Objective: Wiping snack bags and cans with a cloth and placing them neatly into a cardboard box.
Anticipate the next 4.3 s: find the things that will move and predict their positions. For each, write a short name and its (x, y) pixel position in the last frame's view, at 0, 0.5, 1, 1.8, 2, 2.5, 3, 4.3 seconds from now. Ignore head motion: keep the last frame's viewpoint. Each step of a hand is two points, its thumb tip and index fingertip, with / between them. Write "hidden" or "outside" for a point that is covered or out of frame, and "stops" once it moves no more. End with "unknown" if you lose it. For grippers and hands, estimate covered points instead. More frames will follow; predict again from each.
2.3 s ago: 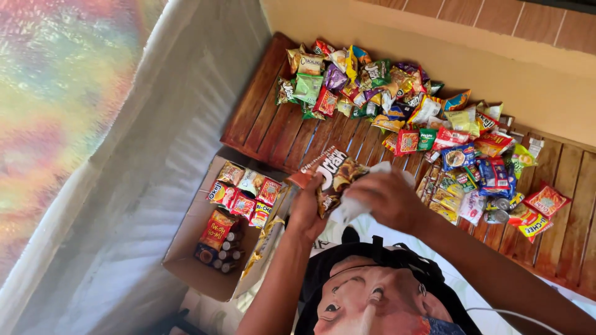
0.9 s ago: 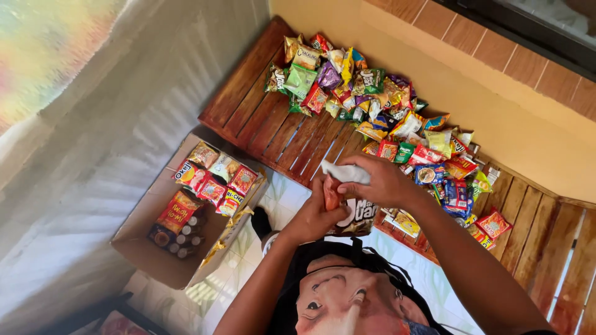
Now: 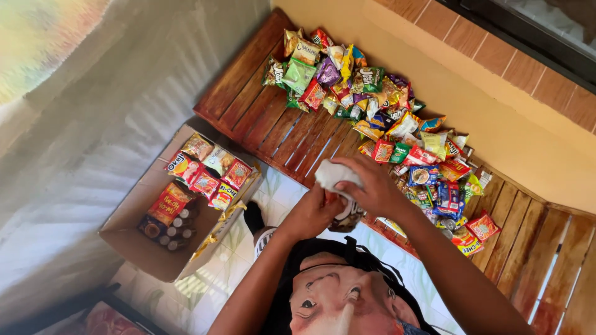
brown Mang Juan chicharron bag: (345, 212) (338, 178) (316, 182) (327, 218) (332, 216) (324, 223) (319, 206) (314, 203)
white wiping cloth: (335, 179) (373, 193) (337, 195) (331, 190) (345, 189) (327, 197) (330, 185) (343, 200)
left hand: (343, 203)/(340, 188) (324, 178)/(314, 154) (325, 176)/(322, 167) (327, 225)/(333, 199) (325, 229)/(334, 206) (325, 225)/(334, 201) (309, 193)/(323, 195) (303, 193)/(315, 193)
right hand: (336, 186)/(333, 162) (384, 158)/(360, 158) (334, 207)/(335, 186) (333, 197)/(326, 176) (351, 194)/(343, 177) (331, 194)/(332, 176) (342, 190)/(328, 171) (341, 184)/(343, 173)

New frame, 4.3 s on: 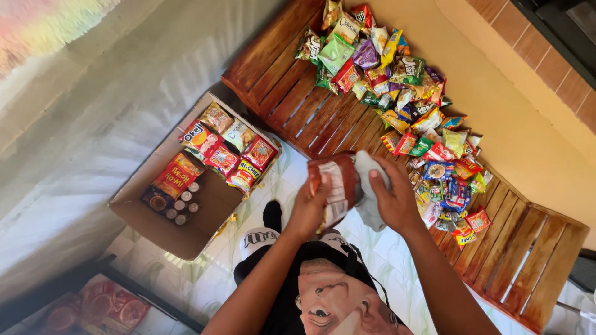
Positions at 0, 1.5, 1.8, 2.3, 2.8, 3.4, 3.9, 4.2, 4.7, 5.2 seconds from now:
brown Mang Juan chicharron bag: (335, 188) (323, 196) (340, 196) (332, 195) (325, 201) (344, 205) (321, 186) (321, 188) (343, 202) (345, 220)
white wiping cloth: (371, 190) (335, 182) (369, 159) (353, 149) (339, 173) (368, 166) (331, 207) (357, 187) (349, 165) (357, 216)
left hand: (326, 177)/(337, 177) (309, 180)/(330, 186) (315, 181)/(332, 194) (310, 180)/(330, 179) (307, 175)/(329, 182) (344, 219)/(339, 195) (311, 189)/(327, 191) (321, 189)/(328, 185) (359, 224)/(348, 197) (348, 232)/(339, 207)
right hand: (372, 173)/(373, 161) (333, 182)/(327, 161) (378, 156)/(378, 141) (353, 155)/(352, 138) (341, 185)/(343, 163) (367, 166)/(374, 153) (340, 222)/(331, 208) (361, 191)/(368, 182) (353, 167)/(357, 150) (357, 189)/(355, 196)

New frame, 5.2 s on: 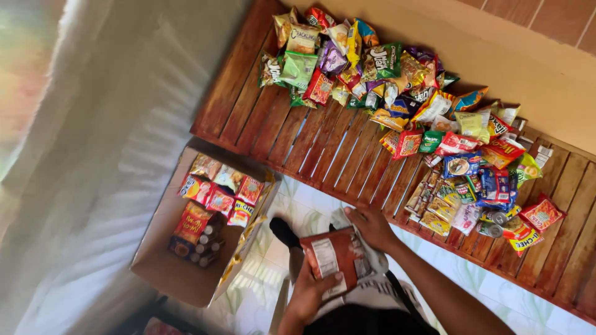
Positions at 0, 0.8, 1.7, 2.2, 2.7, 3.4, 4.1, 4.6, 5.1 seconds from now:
brown Mang Juan chicharron bag: (335, 261) (322, 187) (262, 213) (236, 205) (225, 194) (233, 195) (232, 189) stops
white wiping cloth: (359, 237) (344, 151) stops
red and yellow Ri-Chee bag: (241, 213) (241, 213) (241, 213) (241, 213) (241, 213) (215, 190) (242, 196) (246, 198) (252, 202)
left hand: (340, 276)/(328, 245) (324, 198)/(327, 178) (251, 226)/(251, 225) (251, 227)/(246, 227) (235, 210)/(237, 212) (210, 209)/(213, 211) (234, 219)/(248, 212) (242, 222)/(262, 214) (241, 228)/(257, 223)
right hand: (348, 214)/(350, 218) (336, 182)/(336, 187) (264, 195)/(265, 193) (231, 198)/(230, 187) (227, 195)/(219, 185) (242, 199)/(234, 187) (257, 194)/(248, 183) (254, 195)/(247, 184) (254, 191)/(247, 182)

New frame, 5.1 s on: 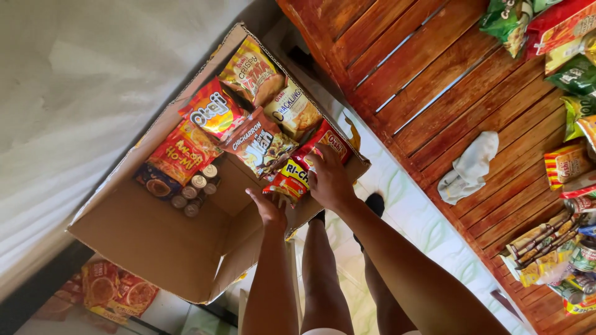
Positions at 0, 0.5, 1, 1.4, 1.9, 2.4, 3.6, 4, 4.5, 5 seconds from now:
white wiping cloth: (468, 167) (468, 167) (468, 167) (468, 167) (468, 167) (468, 167) (469, 153) (489, 231) (561, 290) outside
red Oishi prawn crackers bag: (579, 186) (579, 186) (579, 186) outside (548, 208) (474, 200) (431, 197) (469, 221) outside outside
red and yellow Ri-Chee bag: (291, 179) (309, 164) stops
left hand: (247, 192)/(267, 184) (245, 190)/(235, 193) (400, 173)/(397, 161) (575, 187)/(564, 172) (497, 183)/(497, 182) (448, 176)/(434, 179) (403, 182)/(403, 179) (440, 207)/(436, 201) outside/(548, 316) outside
right hand: (310, 173)/(308, 155) (362, 192)/(361, 183) (468, 213)/(471, 207) (529, 193)/(562, 197) (545, 217)/(546, 211) (461, 202)/(455, 205) (460, 175)/(473, 149) (494, 243)/(511, 209) (583, 309)/(567, 274) outside

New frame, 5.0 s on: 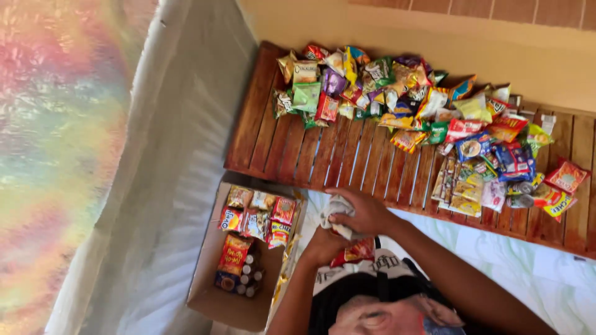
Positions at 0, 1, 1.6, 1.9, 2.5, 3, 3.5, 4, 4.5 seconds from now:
white wiping cloth: (336, 214) (362, 184) (346, 218) (352, 232) (375, 194) (344, 202) (359, 176) (350, 217) (359, 175)
red Oishi prawn crackers bag: (352, 249) (370, 234) (328, 196) (339, 198) (334, 211) (332, 216) (368, 233) (367, 246) (360, 231)
left hand: (351, 234)/(347, 212) (368, 234)/(365, 216) (308, 189)/(334, 187) (308, 191)/(331, 186) (296, 200)/(320, 191) (318, 197)/(342, 190) (371, 230)/(365, 207) (370, 235)/(365, 219) (365, 230)/(361, 211)
right hand: (329, 220)/(327, 187) (360, 197)/(357, 175) (355, 241)/(338, 222) (360, 241)/(348, 234) (367, 217)/(367, 192) (345, 219)/(333, 190) (360, 179)/(361, 175) (347, 225)/(340, 200) (359, 175)/(363, 160)

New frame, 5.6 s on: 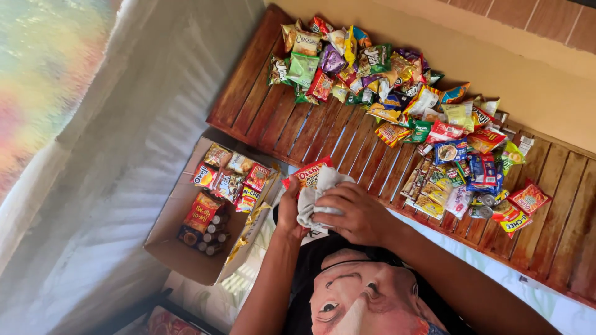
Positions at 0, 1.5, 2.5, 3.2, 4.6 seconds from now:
white wiping cloth: (319, 198) (342, 159) (343, 163) (315, 199) (310, 187)
red Oishi prawn crackers bag: (310, 181) (325, 197) (325, 210) (306, 202) (303, 194)
left hand: (292, 174)/(321, 173) (313, 190)/(315, 182) (314, 203)/(316, 194) (309, 207)/(302, 187) (298, 182)/(317, 178)
right hand: (325, 225)/(315, 215) (339, 156)/(341, 148) (344, 158)/(339, 151) (318, 208)/(311, 181) (306, 219)/(300, 185)

